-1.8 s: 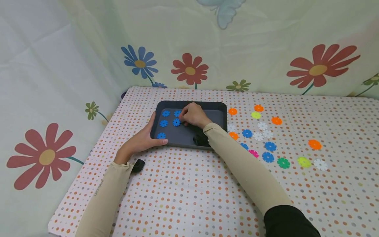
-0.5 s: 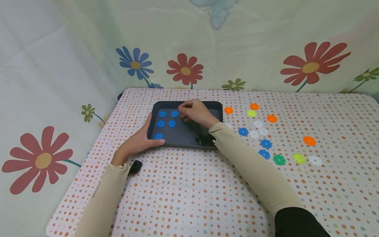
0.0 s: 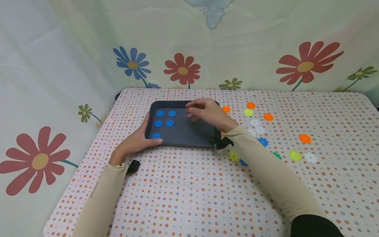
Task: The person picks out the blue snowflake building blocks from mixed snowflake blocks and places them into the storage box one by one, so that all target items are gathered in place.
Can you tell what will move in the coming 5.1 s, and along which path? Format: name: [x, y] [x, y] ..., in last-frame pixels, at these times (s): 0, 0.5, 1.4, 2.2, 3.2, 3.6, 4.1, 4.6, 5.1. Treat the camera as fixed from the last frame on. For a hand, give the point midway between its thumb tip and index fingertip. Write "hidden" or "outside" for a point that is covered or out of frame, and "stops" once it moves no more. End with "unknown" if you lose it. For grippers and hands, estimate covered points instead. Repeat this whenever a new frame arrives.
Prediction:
blue snowflake block: [239, 130] [239, 130] [239, 130] [240, 130] [233, 124] [217, 122] [202, 122] [196, 123] [188, 125]
right hand: [195, 109] [217, 109] [243, 116] [247, 130] [242, 121] [227, 119] [212, 119] [206, 120] [197, 122]

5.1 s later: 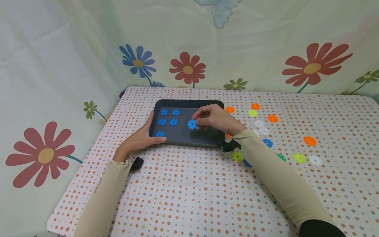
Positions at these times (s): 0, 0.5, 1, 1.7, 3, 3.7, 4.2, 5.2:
blue snowflake block: [192, 124] [183, 125] [176, 127] [170, 129] [172, 134] stops
right hand: [202, 122] [194, 122] [186, 124] [181, 126] [182, 130] [181, 129] [184, 124] [210, 115]

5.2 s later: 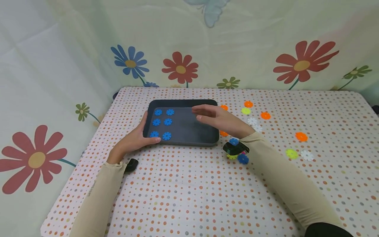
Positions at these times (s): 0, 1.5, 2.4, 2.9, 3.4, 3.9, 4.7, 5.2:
right hand: [203, 114] [246, 117] [265, 130] [268, 135] [267, 140] [267, 141] [268, 141] [273, 137]

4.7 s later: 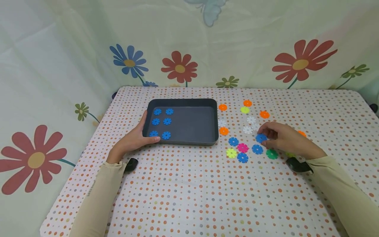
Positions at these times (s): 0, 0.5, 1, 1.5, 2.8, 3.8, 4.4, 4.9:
blue snowflake block: [261, 138] [262, 137] [263, 134] [258, 131] [238, 121] [223, 117] [214, 115] [205, 114]
right hand: [267, 140] [271, 136] [273, 133] [268, 129] [247, 118] [233, 114] [223, 112] [214, 111]

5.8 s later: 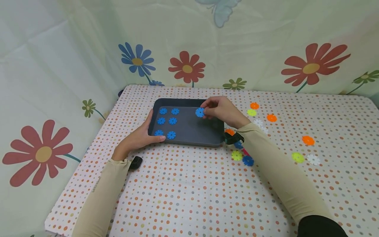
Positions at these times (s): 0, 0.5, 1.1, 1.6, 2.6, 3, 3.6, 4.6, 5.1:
blue snowflake block: [200, 113] [190, 112] [183, 111] [181, 109] [184, 111] stops
right hand: [210, 111] [201, 110] [193, 108] [192, 107] [195, 108] [197, 109] [200, 110] [200, 107] [214, 105]

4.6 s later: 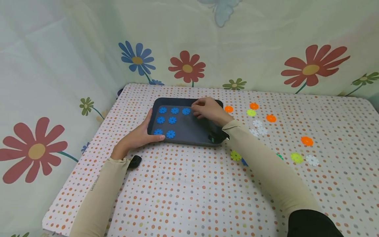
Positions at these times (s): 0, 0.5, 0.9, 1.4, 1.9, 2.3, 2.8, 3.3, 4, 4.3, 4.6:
right hand: [200, 107] [213, 104] [226, 105] [238, 111] [250, 121] [255, 130] [263, 141] [267, 151] [269, 153] [269, 152] [271, 148]

